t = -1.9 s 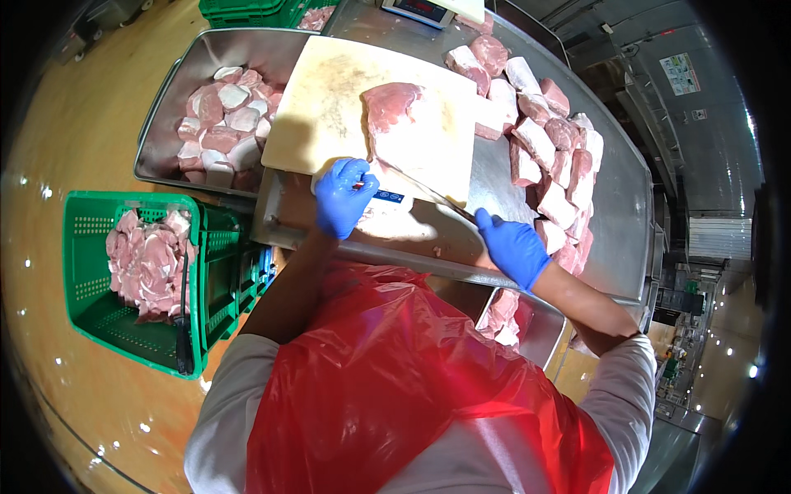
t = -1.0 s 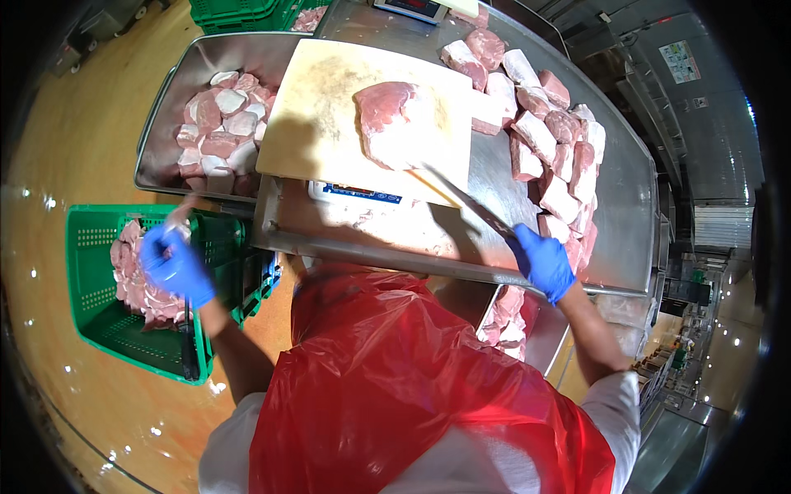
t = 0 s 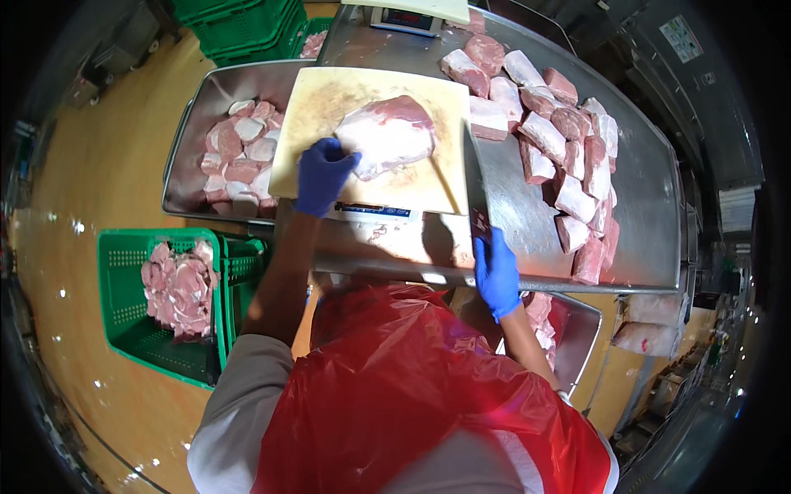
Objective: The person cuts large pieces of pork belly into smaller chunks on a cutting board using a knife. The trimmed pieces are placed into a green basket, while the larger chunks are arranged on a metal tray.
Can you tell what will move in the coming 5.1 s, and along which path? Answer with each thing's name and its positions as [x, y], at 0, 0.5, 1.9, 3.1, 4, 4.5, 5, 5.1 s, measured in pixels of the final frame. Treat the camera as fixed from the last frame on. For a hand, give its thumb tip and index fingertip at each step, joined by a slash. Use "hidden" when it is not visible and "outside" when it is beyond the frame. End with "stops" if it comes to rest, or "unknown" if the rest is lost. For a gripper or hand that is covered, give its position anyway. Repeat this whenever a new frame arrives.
large black-handled knife: [477, 198] [341, 135] [472, 181] [379, 148] [357, 170] [452, 222] [411, 209] [430, 221]
rounded fat-capped pork chunk: [387, 136] [393, 129] [401, 146] [398, 142] [396, 150] stops
thin pink pork slice: hidden hidden hidden [375, 181] [353, 194] [351, 200] [333, 207] [295, 215]
left hand: [355, 158]/[346, 152] [358, 166]/[356, 170] [375, 164]/[374, 142] [373, 184]/[353, 175] [333, 207]/[319, 198] [281, 233]/[273, 211] [334, 213]/[323, 202] [301, 220]/[289, 216]
right hand: [480, 242]/[484, 233] [376, 168]/[378, 155] [473, 230]/[481, 228] [402, 194]/[412, 185] [416, 206]/[409, 193] [506, 263]/[500, 250] [456, 242]/[451, 227] [480, 255]/[475, 240]

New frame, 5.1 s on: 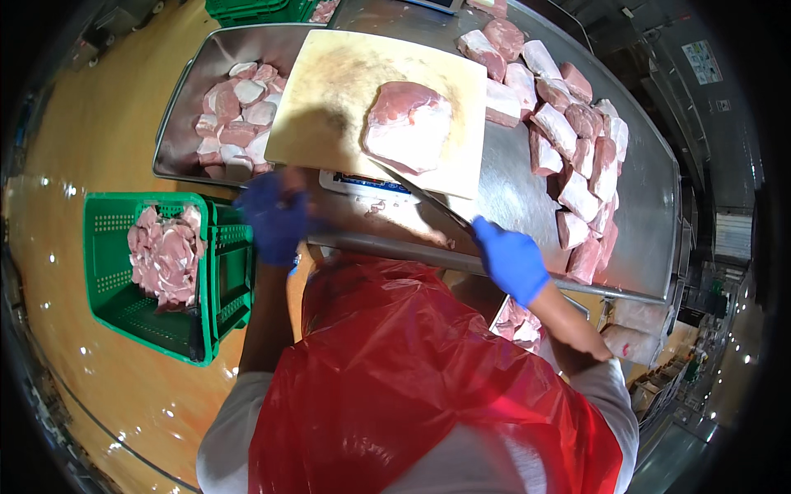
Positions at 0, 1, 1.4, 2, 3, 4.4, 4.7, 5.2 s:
large black-handled knife: [433, 203] [517, 113] [381, 125] [459, 185] [529, 151] [461, 219] [416, 144] [469, 211]
small pork trimming: hidden hidden hidden [371, 175] [168, 232] hidden hidden hidden
small pork trimming: hidden hidden hidden hidden hidden hidden [376, 152] [232, 177]
left hand: [297, 190]/[284, 184] [346, 115]/[342, 113] [372, 169]/[363, 162] [363, 183]/[355, 182] [162, 233]/[143, 232] [319, 149]/[317, 143] [369, 157]/[363, 147] [238, 184]/[233, 185]
right hand: [481, 244]/[478, 228] [508, 111]/[501, 108] [408, 171]/[412, 163] [528, 213]/[516, 202] [520, 188]/[520, 180] [502, 253]/[501, 240] [461, 210]/[462, 196] [509, 243]/[510, 231]

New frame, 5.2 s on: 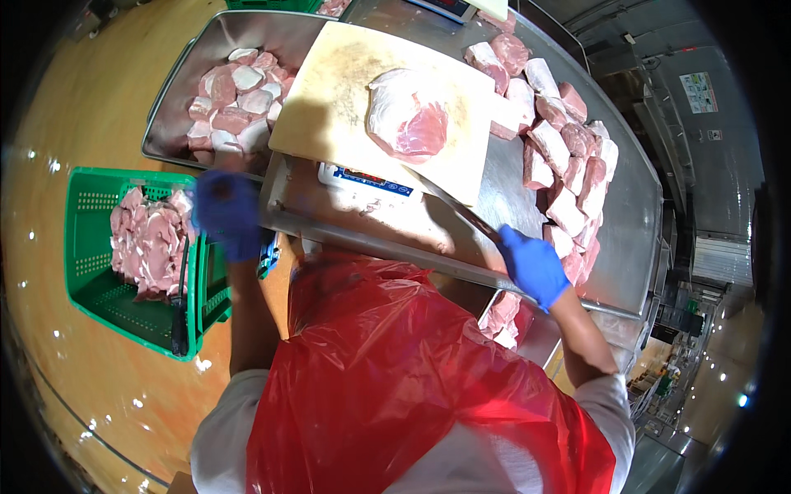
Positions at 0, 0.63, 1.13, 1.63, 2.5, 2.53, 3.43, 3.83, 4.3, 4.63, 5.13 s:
large black-handled knife: [467, 216] [492, 147] [342, 80] [434, 142] [474, 184] [478, 173] [509, 169] [517, 136] [500, 129] [438, 99] [524, 224]
rounded fat-capped pork chunk: [408, 116] [408, 116] [358, 53] [375, 105] [407, 106] [407, 106] [407, 106] [407, 106] [407, 106] [396, 94] hidden
long thin pork slice: hidden hidden hidden hidden hidden hidden [376, 171] [179, 219] hidden hidden hidden
left hand: [234, 171]/[228, 173] [338, 89]/[337, 78] [343, 92]/[354, 78] [334, 107]/[334, 85] [334, 157]/[331, 154] [347, 157]/[342, 157] [347, 183]/[346, 198] [169, 212]/[184, 218] [263, 84]/[270, 73] [383, 87]/[386, 72] [299, 4]/outside
right hand: [504, 249]/[505, 238] [489, 145]/[476, 136] [355, 96]/[348, 85] [444, 186]/[448, 186] [512, 216]/[515, 209] [507, 211]/[511, 205] [523, 175]/[518, 167] [511, 166]/[511, 164] [501, 126]/[485, 124] [437, 95]/[424, 90] [513, 239]/[507, 229]

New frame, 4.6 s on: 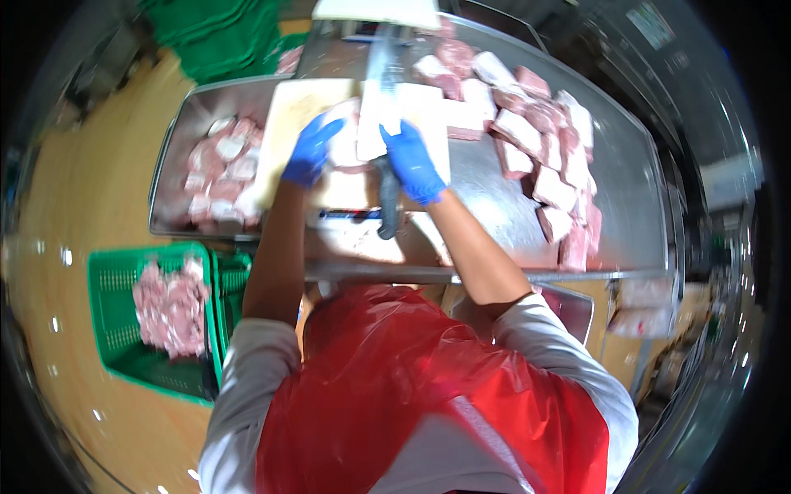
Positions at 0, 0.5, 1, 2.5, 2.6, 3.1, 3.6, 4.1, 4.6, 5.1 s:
large black-handled knife: [383, 126] [503, 214] [533, 319] [381, 159] [341, 148] [410, 199] [319, 156] [449, 202] [422, 135] [342, 153]
rectangular fat-capped pork chunk: [463, 120] [463, 120] [436, 115] [348, 141] [354, 138] stops
small pork trimming: hidden hidden hidden hidden hidden [331, 180] [321, 181] [186, 247] hidden hidden
left hand: [339, 130]/[339, 115] [248, 78]/[238, 68] [439, 140]/[441, 95] [326, 184]/[318, 165] [330, 182]/[323, 170] [317, 187]/[313, 182] [326, 182]/[316, 183] [192, 248]/[185, 249] [364, 156]/[345, 116] [329, 233]/[331, 219]
right hand: [380, 123]/[370, 122] [495, 231]/[488, 224] [522, 336]/[520, 330] [405, 201]/[412, 195] [371, 184]/[377, 176] [461, 216]/[457, 206] [354, 184]/[355, 173] [488, 222]/[486, 212] [427, 175]/[433, 172] [371, 180]/[382, 173]

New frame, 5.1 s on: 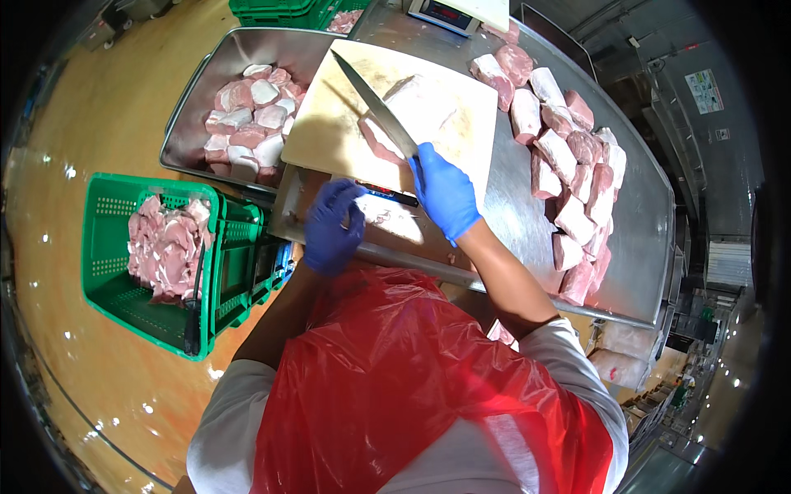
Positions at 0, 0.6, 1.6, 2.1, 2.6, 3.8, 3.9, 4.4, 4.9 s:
large black-handled knife: [391, 127] [459, 193] [520, 205] [519, 173] [421, 167] [503, 162] [507, 143] [446, 170] [362, 134]
rectangular fat-capped pork chunk: [409, 117] [409, 117] [409, 117] [425, 130] [399, 130] [397, 129] [402, 128] [390, 126] [399, 123]
left hand: [355, 206]/[362, 192] [336, 169]/[334, 157] [183, 219]/[165, 210] [417, 149]/[458, 131] [379, 181]/[376, 164] [338, 143]/[315, 109] [426, 142]/[387, 91] [369, 147]/[357, 129] [365, 163]/[360, 167]
right hand: [413, 164]/[425, 159] [499, 231]/[502, 225] [522, 242]/[524, 237] [509, 211]/[512, 209] [442, 216]/[449, 210] [496, 204]/[500, 201] [496, 190]/[501, 186] [458, 212]/[466, 209] [402, 166]/[405, 155]

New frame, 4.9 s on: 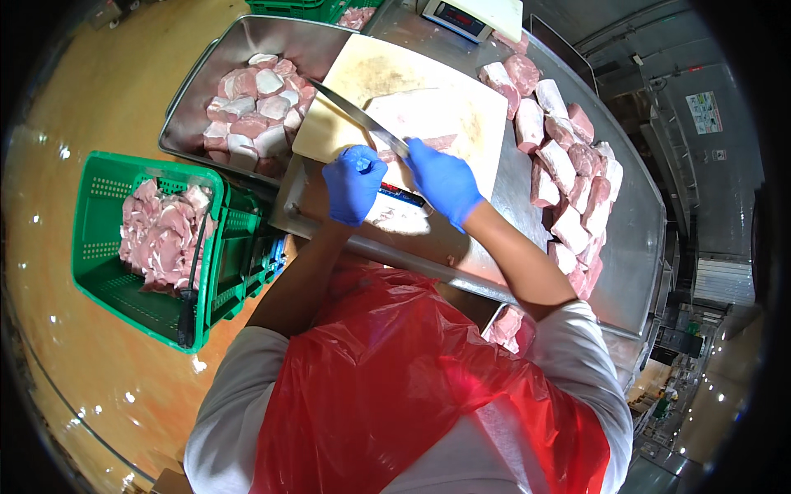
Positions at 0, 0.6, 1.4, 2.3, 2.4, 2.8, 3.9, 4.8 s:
large black-handled knife: [377, 131] [430, 131] [529, 187] [544, 247] [539, 280] [519, 323] [532, 322] [502, 156]
rectangular fat-capped pork chunk: [414, 123] [416, 125] [416, 125] [314, 59] [316, 52] hidden hidden hidden
long pork chunk: [498, 86] [498, 86] [498, 86] [498, 86] [498, 86] [498, 86] [503, 131] [410, 117]
small pork trimming: [384, 156] [392, 152] [164, 223] hidden hidden hidden hidden hidden
left hand: [377, 160]/[373, 163] [402, 174]/[400, 163] [159, 234]/[151, 233] [270, 52]/[261, 40] [296, 37]/[287, 24] [547, 174]/[566, 167] [545, 123]/[540, 127] [300, 165]/[299, 154]
right hand: [414, 165]/[418, 156] [461, 175]/[469, 169] [525, 221]/[529, 215] [538, 253]/[538, 245] [539, 281]/[538, 274] [512, 330]/[511, 327] [520, 331]/[520, 324] [497, 188]/[495, 187]

